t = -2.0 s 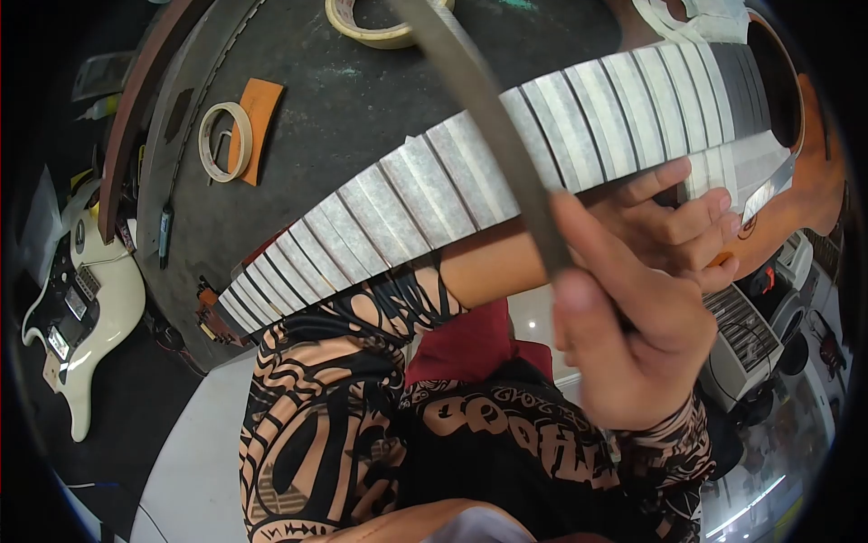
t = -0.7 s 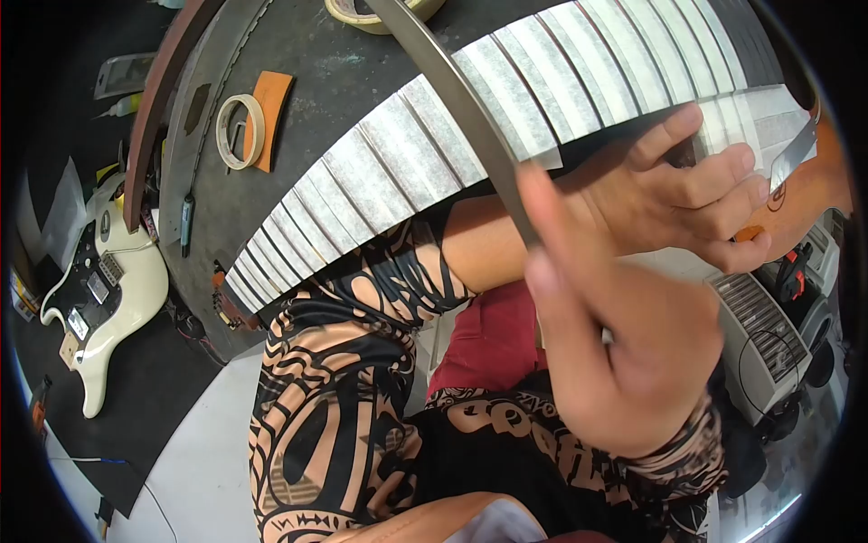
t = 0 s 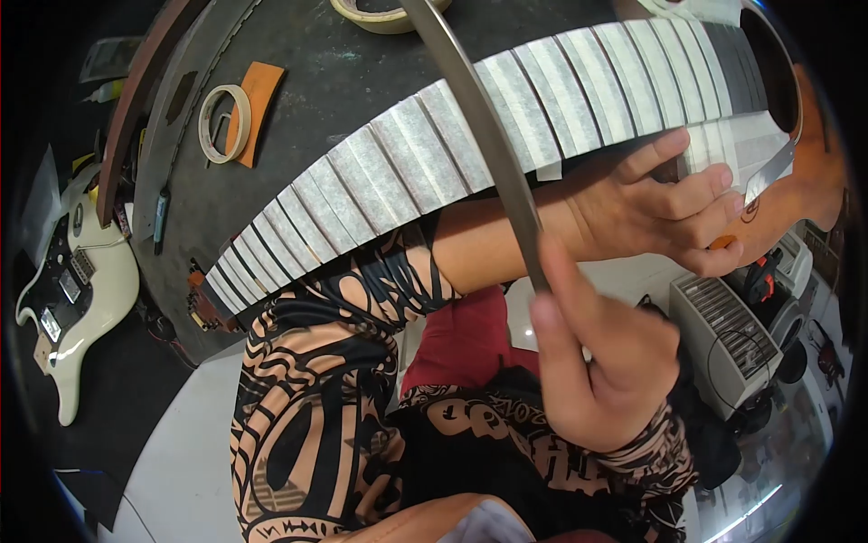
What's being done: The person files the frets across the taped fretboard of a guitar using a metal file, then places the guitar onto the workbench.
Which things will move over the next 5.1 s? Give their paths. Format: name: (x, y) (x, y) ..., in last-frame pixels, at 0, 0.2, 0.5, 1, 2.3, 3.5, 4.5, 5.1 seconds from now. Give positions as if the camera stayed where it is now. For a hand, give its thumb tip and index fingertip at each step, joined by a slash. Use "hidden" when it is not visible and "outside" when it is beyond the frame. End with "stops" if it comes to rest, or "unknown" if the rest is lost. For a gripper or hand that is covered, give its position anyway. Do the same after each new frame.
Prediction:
long metal file: (499, 156) (549, 255) (502, 146) (556, 230) (546, 198) (552, 250) (520, 148) (510, 167)
acoustic guitar with taped fretboard: (678, 73) (681, 76) (676, 75) (676, 75) (672, 70) (655, 44) (674, 82) (678, 75)
left hand: (696, 208)/(724, 239) (699, 211)/(730, 239) (692, 206)/(730, 238) (692, 211)/(725, 233) (690, 207)/(727, 233) (679, 189)/(713, 224) (695, 213)/(718, 236) (698, 208)/(725, 234)
right hand: (548, 316)/(545, 254) (559, 411)/(565, 389) (559, 321)/(545, 257) (564, 405)/(568, 382) (575, 388)/(576, 353) (560, 423)/(567, 396) (552, 360)/(554, 319) (556, 356)/(557, 311)

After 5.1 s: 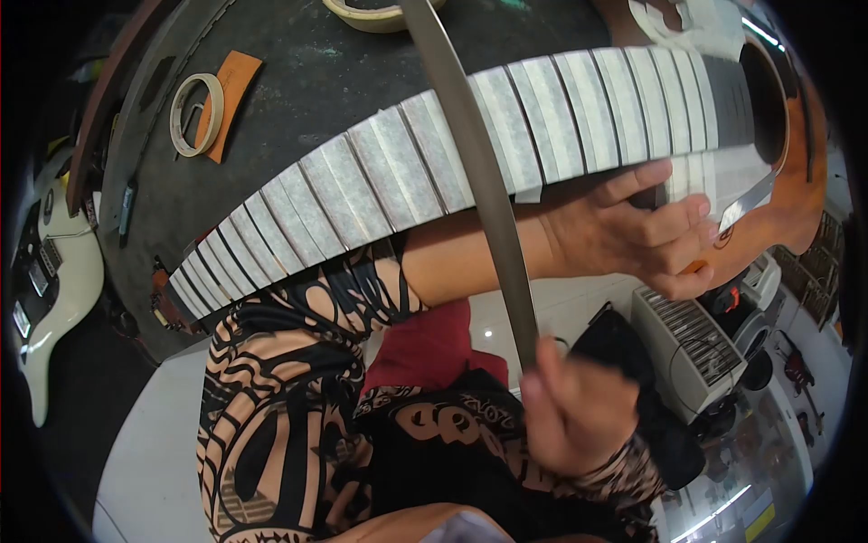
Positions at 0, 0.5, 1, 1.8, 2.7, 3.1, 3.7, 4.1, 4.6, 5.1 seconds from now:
long metal file: (488, 183) (477, 238) (486, 283) (517, 239) (469, 126) (543, 282) (538, 238) (465, 125) (513, 176) (658, 260)
acoustic guitar with taped fretboard: (669, 102) (669, 109) (674, 111) (666, 100) (666, 97) (660, 96) (656, 93) (655, 94) (657, 98) (649, 102)
left hand: (672, 231)/(698, 260) (676, 246)/(700, 265) (677, 247)/(698, 265) (672, 237)/(695, 261) (661, 225)/(700, 266) (668, 227)/(697, 260) (667, 226)/(696, 261) (662, 222)/(693, 258) (664, 228)/(703, 261) (634, 208)/(677, 253)
right hand: (524, 372)/(528, 332) (535, 412)/(544, 389) (541, 430)/(554, 409) (549, 431)/(571, 399) (504, 279)/(500, 183) (530, 419)/(538, 399) (526, 408)/(534, 384) (507, 263)/(501, 169) (523, 367)/(533, 317) (591, 440)/(616, 387)

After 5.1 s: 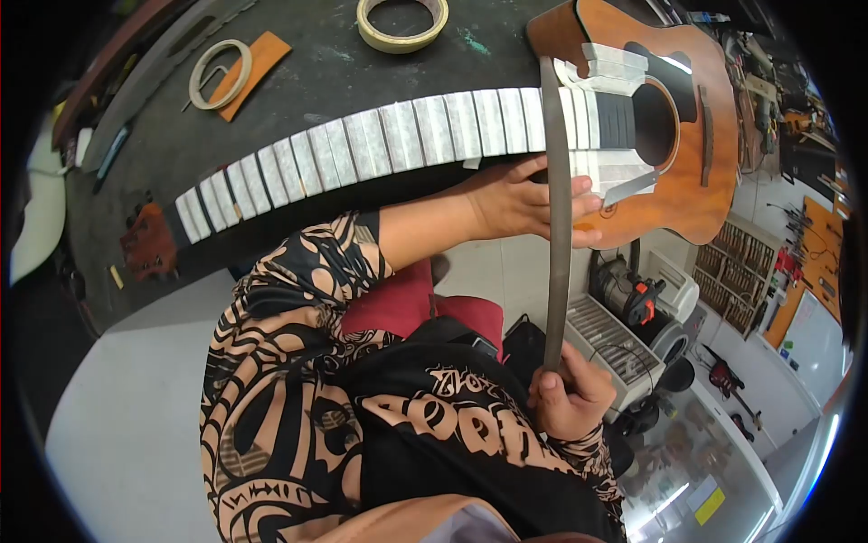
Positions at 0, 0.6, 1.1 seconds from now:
long metal file: (560, 217) (540, 261) (454, 214)
acoustic guitar with taped fretboard: (559, 119) (539, 111) (539, 111)
left hand: (547, 197)/(578, 224) (384, 245)/(386, 202) (403, 144)/(390, 67)
right hand: (523, 356)/(537, 312) (540, 332)/(550, 295) (469, 298)/(477, 258)

